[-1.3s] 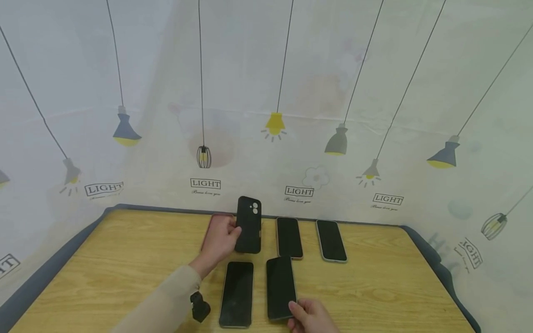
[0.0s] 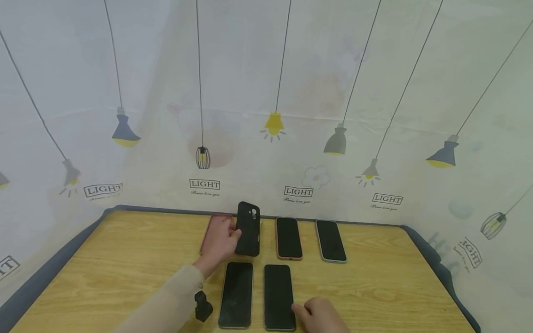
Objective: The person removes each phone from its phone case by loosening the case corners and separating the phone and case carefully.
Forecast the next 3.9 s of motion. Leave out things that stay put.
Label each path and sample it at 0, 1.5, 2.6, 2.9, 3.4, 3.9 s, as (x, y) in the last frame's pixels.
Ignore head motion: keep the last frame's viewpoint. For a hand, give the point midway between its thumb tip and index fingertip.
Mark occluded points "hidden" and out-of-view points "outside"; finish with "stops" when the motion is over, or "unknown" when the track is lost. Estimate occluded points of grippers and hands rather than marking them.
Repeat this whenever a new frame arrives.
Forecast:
left hand: (241, 226) (252, 229) (287, 238) (291, 247) (293, 248) (287, 241)
right hand: (298, 309) (299, 290) (308, 275) (309, 274) (311, 273) (314, 270)

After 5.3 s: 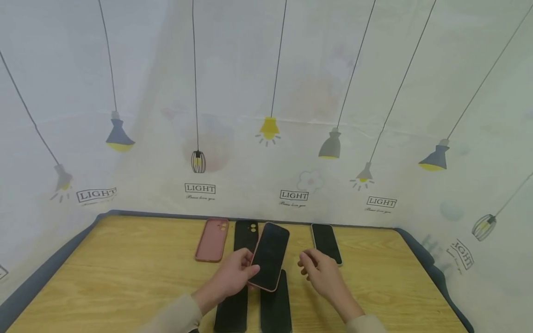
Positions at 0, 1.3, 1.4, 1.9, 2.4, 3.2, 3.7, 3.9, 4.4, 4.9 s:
black smartphone: (270, 256) (279, 266) (279, 266) (278, 267) (272, 258) (271, 254) (273, 256) (273, 256) (270, 255) (266, 250)
pink phone case: (270, 257) (279, 267) (279, 267) (279, 268) (272, 258) (271, 255) (274, 257) (273, 257) (270, 255) (266, 250)
left hand: (259, 261) (270, 273) (270, 273) (266, 274) (262, 263) (259, 256) (261, 257) (260, 257) (259, 256) (256, 252)
right hand: (298, 251) (298, 245) (299, 245) (294, 242) (287, 241) (268, 276) (268, 276) (269, 277) (271, 277) (273, 285)

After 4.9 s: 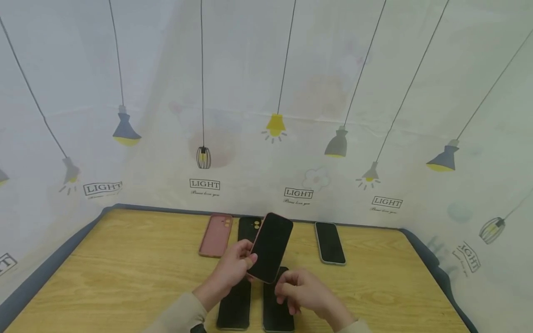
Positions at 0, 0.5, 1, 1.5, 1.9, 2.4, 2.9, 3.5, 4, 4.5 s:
black smartphone: (271, 248) (274, 248) (276, 247) (277, 246) (282, 250) (290, 251) (304, 258) (314, 265) (319, 275) (322, 288)
pink phone case: (270, 248) (273, 248) (274, 247) (275, 246) (271, 249) (271, 247) (277, 245) (280, 236) (283, 230) (286, 229)
left hand: (260, 249) (263, 250) (265, 249) (266, 252) (270, 254) (267, 254) (270, 249) (271, 240) (274, 236) (277, 235)
right hand: (276, 283) (272, 279) (273, 274) (279, 268) (286, 269) (294, 273) (308, 279) (318, 287) (325, 297) (330, 308)

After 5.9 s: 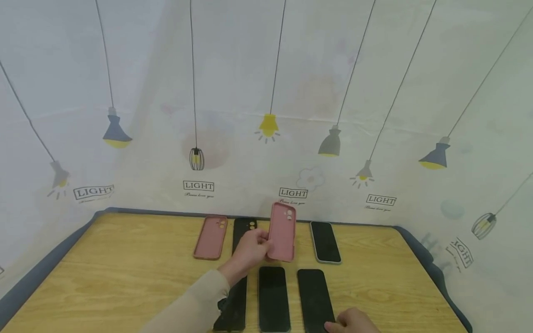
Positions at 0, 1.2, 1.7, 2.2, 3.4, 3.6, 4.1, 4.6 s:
pink phone case: (281, 232) (291, 238) (288, 242) (290, 238) (282, 234) stops
left hand: (273, 237) (276, 240) (274, 242) (274, 244) (271, 240) (273, 242) (278, 248) (281, 255)
right hand: (327, 323) (329, 274) (327, 273) (329, 273) (331, 258) (333, 255) (331, 250) (326, 255)

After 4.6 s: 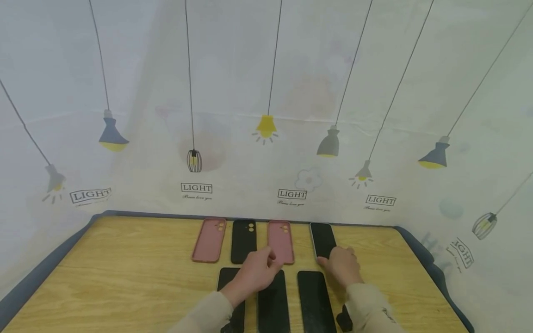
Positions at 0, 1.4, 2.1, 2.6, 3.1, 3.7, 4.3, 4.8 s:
black smartphone: (323, 240) (318, 244) (296, 246) (288, 246) (286, 254) (289, 262) (292, 264) (294, 265)
light blue phone case: (323, 240) (318, 246) (296, 247) (288, 247) (286, 255) (289, 262) (292, 265) (294, 265)
left hand: (280, 257) (278, 254) (284, 250) (284, 246) (280, 254) (284, 263) stops
right hand: (325, 257) (328, 247) (307, 254) (299, 254) (298, 250) (303, 237) (310, 241) (308, 242)

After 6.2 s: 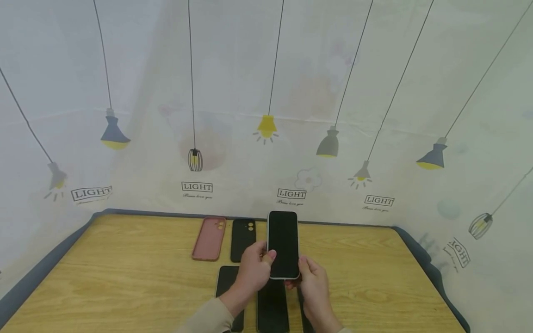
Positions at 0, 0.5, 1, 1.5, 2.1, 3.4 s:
black smartphone: (283, 244) (283, 245) (283, 247) (281, 248) (284, 252) (302, 252)
right hand: (294, 254) (296, 252) (288, 254) (290, 277) (285, 280) (310, 273)

